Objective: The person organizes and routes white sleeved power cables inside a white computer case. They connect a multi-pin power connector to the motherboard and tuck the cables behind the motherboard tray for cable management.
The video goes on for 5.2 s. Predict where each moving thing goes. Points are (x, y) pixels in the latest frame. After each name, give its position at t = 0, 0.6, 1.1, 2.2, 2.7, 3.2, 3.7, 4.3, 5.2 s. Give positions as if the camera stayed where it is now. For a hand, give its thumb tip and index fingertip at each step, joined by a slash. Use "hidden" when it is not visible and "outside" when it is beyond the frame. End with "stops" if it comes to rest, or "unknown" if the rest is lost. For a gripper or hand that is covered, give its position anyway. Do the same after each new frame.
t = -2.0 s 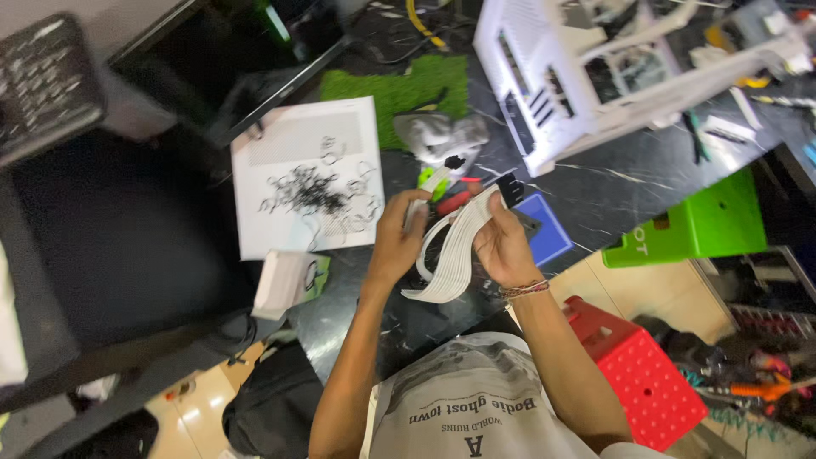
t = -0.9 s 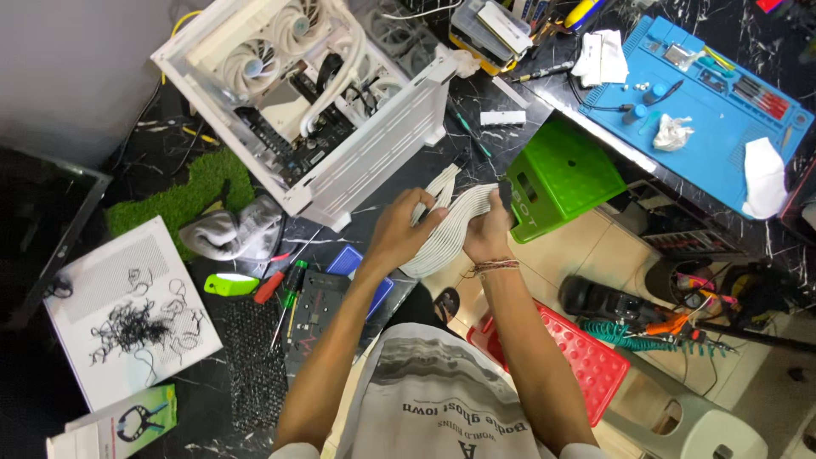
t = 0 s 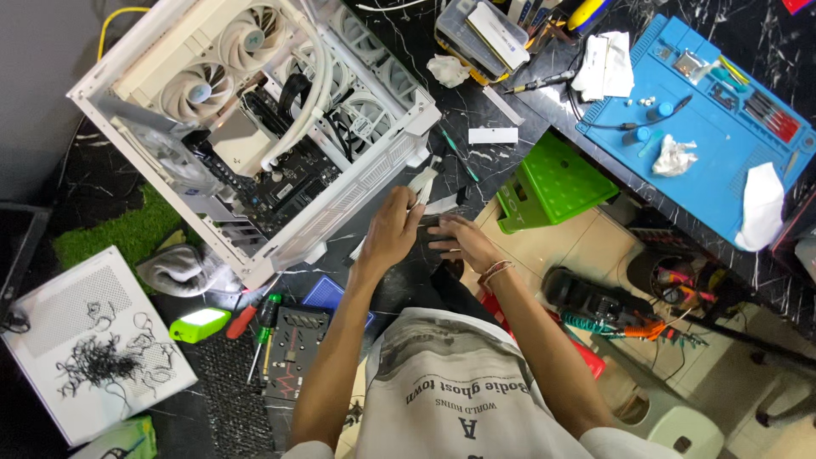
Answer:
wide white sleeved 24-pin cable: (431, 209) (375, 223) stops
narrow white sleeved power cable: (416, 191) (457, 220) (448, 243) (409, 217) (415, 233) (417, 267) (416, 267) (416, 279) (418, 269)
narrow white sleeved power cable: (422, 194) (463, 218) (455, 238) (466, 238) (454, 242) (455, 248) (441, 252) (438, 268) (454, 267)
left hand: (421, 206)/(414, 211) (463, 224)/(453, 231) (455, 237)/(471, 216) (411, 228)/(409, 228) (417, 226)/(429, 215) (420, 218)/(435, 224) (415, 218)/(426, 218) (414, 215)/(430, 236) (423, 217)/(441, 223)
right hand: (441, 221)/(442, 216) (484, 199)/(461, 193) (477, 216)/(470, 199) (456, 208)/(444, 210) (449, 222)/(436, 219) (456, 219)/(437, 224) (438, 226)/(426, 224) (434, 233)/(431, 226) (441, 210)/(470, 224)

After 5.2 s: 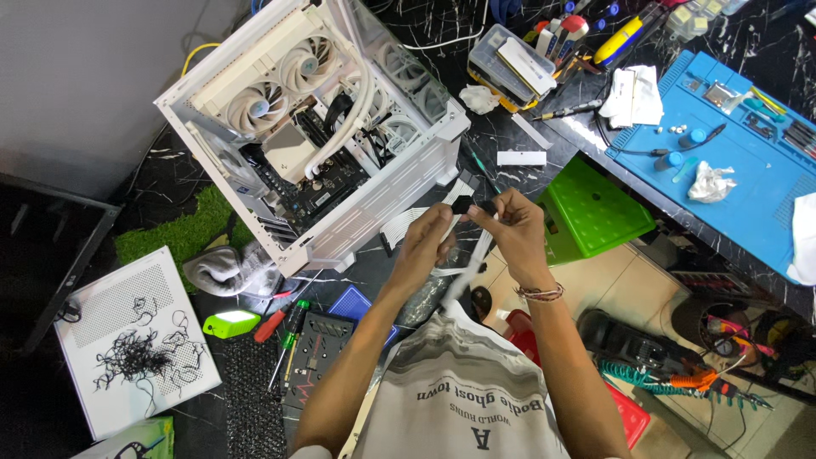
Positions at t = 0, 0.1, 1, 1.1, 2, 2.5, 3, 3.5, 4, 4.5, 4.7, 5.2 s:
wide white sleeved 24-pin cable: (405, 222) (405, 222) (405, 222) (405, 222) (405, 222) (454, 200) (465, 215) (347, 165) (279, 120) (355, 89) (373, 55) (471, 16)
narrow white sleeved power cable: (440, 265) (438, 261) (442, 231) (442, 231) (453, 215) (454, 222) (447, 231) (368, 206) (320, 179) (342, 156) (346, 139) (419, 77)
narrow white sleeved power cable: (474, 261) (464, 252) (476, 233) (476, 233) (464, 220) (460, 223) (456, 255) (388, 233) (340, 196) (358, 155) (367, 139) (454, 67)
left hand: (446, 213)/(463, 222) (446, 212)/(464, 219) (465, 258)/(460, 225) (461, 256)/(461, 225) (459, 228)/(451, 219) (454, 230)/(452, 218) (474, 200)/(441, 176) (375, 175)/(363, 163) (281, 112)/(295, 108) (300, 125)/(313, 123) (294, 83)/(306, 75) outside/(430, 7)
right hand: (464, 205)/(492, 219) (463, 204)/(492, 221) (493, 191)/(489, 214) (491, 193)/(486, 214) (473, 211)/(468, 212) (463, 212)/(465, 219) (446, 243)/(441, 206) (379, 227)/(372, 222) (341, 175)/(314, 140) (389, 116)/(373, 87) (398, 69)/(385, 51) (476, 13)/(474, 5)

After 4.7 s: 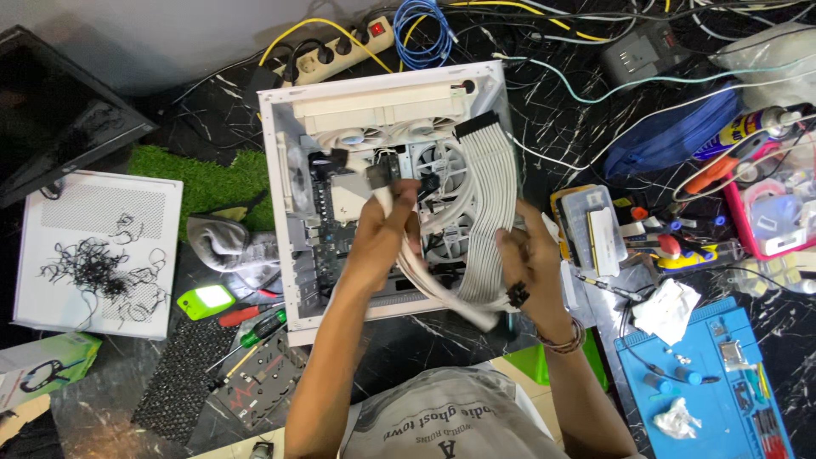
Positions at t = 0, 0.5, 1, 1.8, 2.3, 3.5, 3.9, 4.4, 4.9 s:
wide white sleeved 24-pin cable: (492, 210) (594, 197) (547, 219) (522, 212) stops
narrow white sleeved power cable: (421, 274) (518, 252) (480, 253) (555, 286) (555, 316) (434, 367) (451, 361) (469, 363) (482, 347)
narrow white sleeved power cable: (440, 288) (554, 268) (475, 279) (570, 259) (574, 301) (509, 359) (501, 336) (471, 327) (469, 340)
left hand: (406, 195)/(421, 185) (565, 179)/(567, 191) (574, 215)/(546, 213) (607, 268)/(609, 250) (613, 295)/(605, 266) (454, 333)/(466, 320) (467, 322)/(480, 312) (484, 347)/(499, 338) (464, 322)/(474, 307)
right hand: (505, 235)/(503, 205) (599, 207)/(600, 187) (558, 225)/(553, 207) (567, 256)/(548, 235) (612, 261)/(584, 244) (558, 302)/(533, 292) (571, 326)/(557, 319) (506, 317)/(496, 310) (535, 357)/(499, 338)

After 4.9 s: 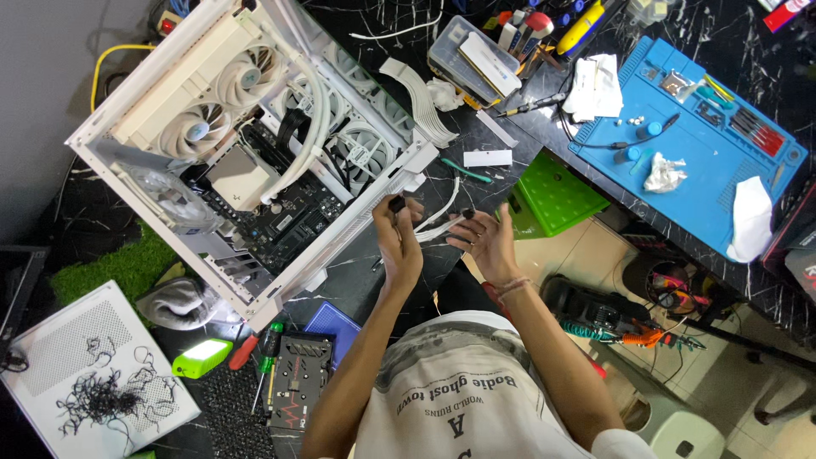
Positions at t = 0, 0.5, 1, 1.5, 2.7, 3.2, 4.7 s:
narrow white sleeved power cable: (431, 222) (410, 222) (297, 261) (272, 287) (418, 226) (430, 219) (327, 262)
narrow white sleeved power cable: (439, 232) (422, 228) (364, 236) (321, 260) (450, 194) (453, 198) (394, 225)
left hand: (401, 213)/(399, 193) (375, 228)/(383, 210) (341, 240)/(297, 206) (283, 236)/(233, 227) (429, 235)/(431, 214) (444, 238)/(441, 206) (368, 244)/(370, 221)
right hand: (500, 205)/(463, 213) (453, 228)/(456, 204) (372, 223)/(366, 203) (320, 230)/(314, 213) (451, 193)/(461, 194) (454, 194)/(460, 193) (387, 242)/(377, 206)

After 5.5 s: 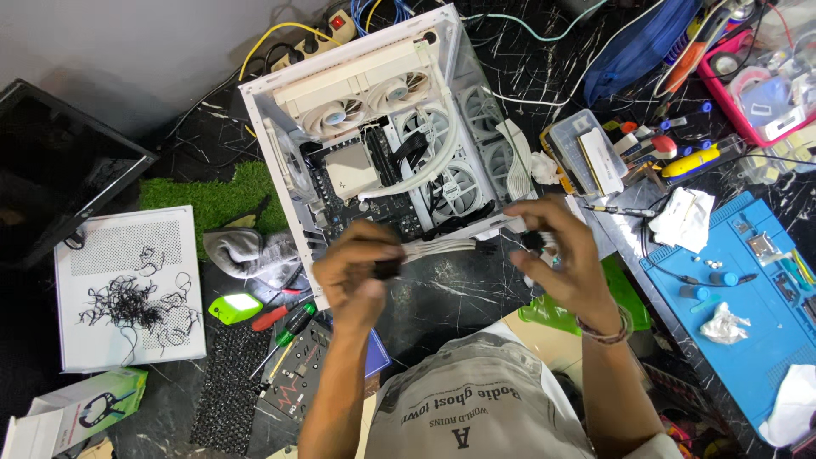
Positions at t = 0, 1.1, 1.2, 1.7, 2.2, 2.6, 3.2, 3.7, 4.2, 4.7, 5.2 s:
narrow white sleeved power cable: (427, 250) (430, 216) (433, 217) (432, 224) (424, 220) (413, 247) (407, 269) (417, 266) (420, 268) (401, 269) (457, 286)
narrow white sleeved power cable: (504, 231) (461, 202) (456, 202) (454, 233) (449, 255) (452, 258) (474, 257) (472, 258) (454, 226) (446, 250) (498, 270)
left hand: (383, 286)/(398, 258) (451, 208)/(457, 206) (445, 205)/(452, 203) (440, 200)/(444, 200) (445, 210)/(437, 191) (416, 217)/(405, 199) (401, 216)/(393, 201) (368, 203)/(381, 186) (415, 240)/(399, 203) (387, 226)/(393, 212) (451, 243)/(455, 226)
right hand: (516, 255)/(509, 212) (464, 218)/(460, 207) (461, 211)/(455, 200) (451, 211)/(449, 197) (458, 204)/(452, 190) (520, 148)/(496, 171) (564, 153)/(547, 175) (557, 156)/(542, 180) (574, 163)/(553, 184) (497, 213)/(504, 203) (551, 232)/(558, 205)

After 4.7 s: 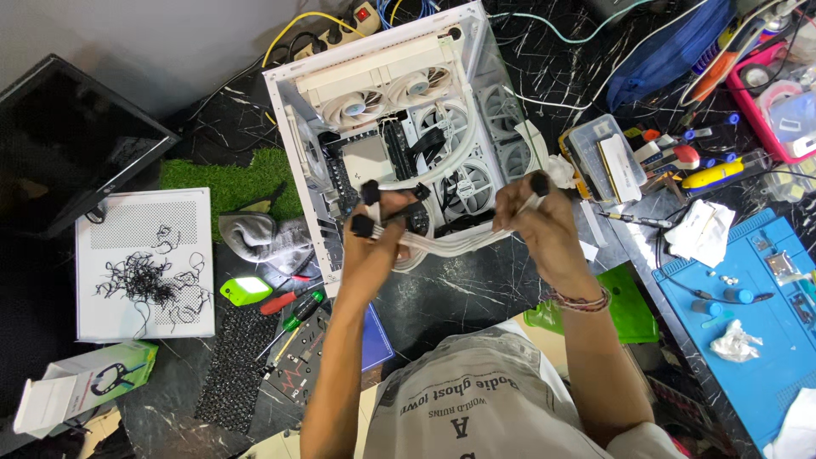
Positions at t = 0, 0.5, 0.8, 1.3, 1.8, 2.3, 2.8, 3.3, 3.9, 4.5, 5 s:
narrow white sleeved power cable: (411, 261) (465, 282) (513, 268) (530, 280) (558, 275) (562, 274) (557, 278) (559, 267) (559, 266) (556, 271) (537, 264)
narrow white sleeved power cable: (456, 246) (507, 269) (538, 303) (543, 310) (551, 297) (568, 290) (564, 290) (564, 276) (564, 276) (562, 281) (543, 271)
left hand: (399, 218)/(406, 204) (463, 239)/(467, 222) (465, 190)/(509, 199) (497, 197)/(533, 212) (498, 242)/(512, 263) (481, 268)/(509, 273) (482, 271)/(516, 286) (480, 294)/(515, 273) (467, 294)/(503, 279) (479, 298)/(514, 262) (526, 267)/(536, 246)
right hand: (510, 212)/(518, 202) (563, 235)/(572, 208) (601, 267)/(610, 241) (576, 260)/(580, 239) (619, 255)/(635, 230) (636, 256)/(660, 229) (660, 205)/(614, 218) (708, 222)/(651, 232) (710, 217)/(655, 222) (636, 241)/(626, 235) (564, 259)/(557, 255)

